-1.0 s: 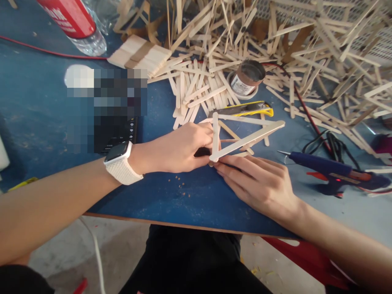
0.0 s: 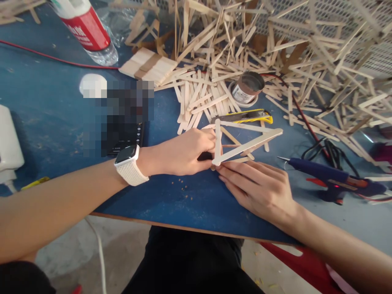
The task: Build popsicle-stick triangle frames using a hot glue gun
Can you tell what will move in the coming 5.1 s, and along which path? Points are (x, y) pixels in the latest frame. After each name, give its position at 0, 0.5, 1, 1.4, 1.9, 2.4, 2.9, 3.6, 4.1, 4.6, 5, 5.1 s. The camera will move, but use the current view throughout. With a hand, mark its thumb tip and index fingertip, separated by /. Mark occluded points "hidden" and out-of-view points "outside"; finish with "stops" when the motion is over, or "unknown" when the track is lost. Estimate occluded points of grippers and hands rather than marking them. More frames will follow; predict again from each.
right hand: (225, 172)/(217, 171) (228, 173)/(221, 174) (228, 175)/(220, 173) (226, 176)/(220, 174) (227, 176)/(220, 172) (229, 176)/(223, 172) (231, 175)/(223, 172) (226, 176)/(221, 169) (226, 178)/(219, 170) (261, 159)/(282, 141) (263, 145)/(263, 130) (264, 147)/(267, 132)

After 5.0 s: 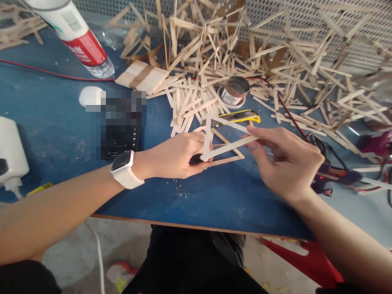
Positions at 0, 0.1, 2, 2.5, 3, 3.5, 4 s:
two-tier popsicle-stick triangle frame: (223, 140) (224, 141) (229, 146) (228, 146) stops
left hand: (209, 162)/(210, 165) (204, 160)/(210, 168) outside/(261, 273) outside outside (254, 277)/(254, 259) unknown
right hand: (248, 143)/(244, 129) (249, 144)/(248, 130) (250, 149)/(254, 139) (250, 150)/(255, 142) (248, 155)/(255, 147) stops

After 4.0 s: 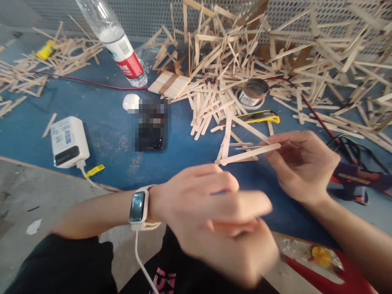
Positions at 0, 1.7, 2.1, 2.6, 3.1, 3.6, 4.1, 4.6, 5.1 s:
two-tier popsicle-stick triangle frame: (240, 144) (243, 155) (244, 160) (243, 160) (242, 159) (241, 161) (239, 158) (242, 157) (243, 158)
right hand: (262, 149)/(269, 142) (267, 156)/(267, 139) unknown

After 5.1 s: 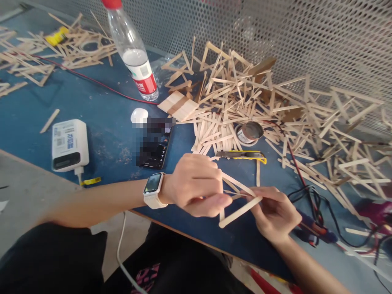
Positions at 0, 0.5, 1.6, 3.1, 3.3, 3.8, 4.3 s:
left hand: (232, 201)/(206, 202) (219, 161)/(192, 171) (199, 128)/(186, 136) (159, 155)/(162, 120) (158, 157)/(161, 119) (157, 148)/(159, 117) (199, 189)/(209, 184)

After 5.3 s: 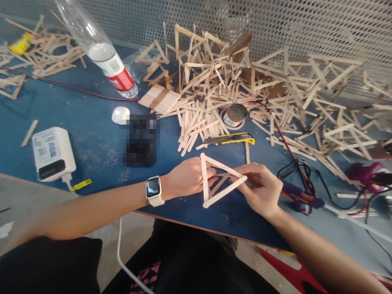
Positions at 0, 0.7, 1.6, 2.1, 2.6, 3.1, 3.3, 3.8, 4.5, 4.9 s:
two-tier popsicle-stick triangle frame: (219, 179) (213, 169) (222, 167) (227, 169) (226, 173) (227, 173) (228, 168) (224, 164) stops
left hand: (215, 178)/(211, 180) (206, 166)/(201, 172) (211, 162)/(217, 157) (214, 168)/(216, 167) (212, 170)/(215, 170) (217, 170)/(219, 171) (216, 165)/(218, 165) (210, 164)/(215, 165) (211, 167)/(214, 168) (213, 168)/(215, 168)
right hand: (228, 182)/(238, 174) (229, 182)/(230, 176) (221, 186)/(229, 161) (231, 191)/(242, 198) (211, 183)/(216, 175) (221, 177)/(219, 176) (226, 174)/(221, 173) (225, 172)/(221, 170) (227, 167)/(233, 162) (234, 157)/(244, 139)

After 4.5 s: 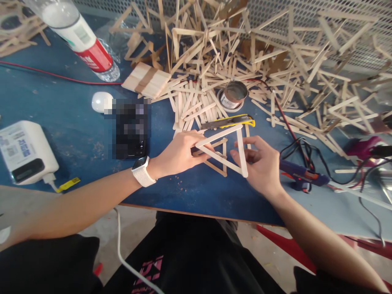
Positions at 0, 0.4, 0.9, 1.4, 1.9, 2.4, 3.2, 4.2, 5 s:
two-tier popsicle-stick triangle frame: (224, 150) (225, 149) (222, 151) (223, 149) (222, 149) (223, 149) (223, 148) (226, 144) (222, 137)
left hand: (210, 154)/(213, 154) (211, 154)/(213, 154) (214, 156)/(214, 157) (210, 156)/(215, 155) (211, 156)/(215, 155) (213, 156)/(216, 153) (213, 154)/(216, 151) (220, 173)/(227, 167) (228, 171)/(243, 163)
right hand: (227, 152)/(233, 146) (234, 141)/(245, 119) (236, 145)/(238, 132) (225, 147)/(228, 144) (227, 150)/(227, 148) (249, 157)/(239, 151) (240, 160)/(240, 148) (240, 159)/(240, 146) (244, 149)/(241, 138)

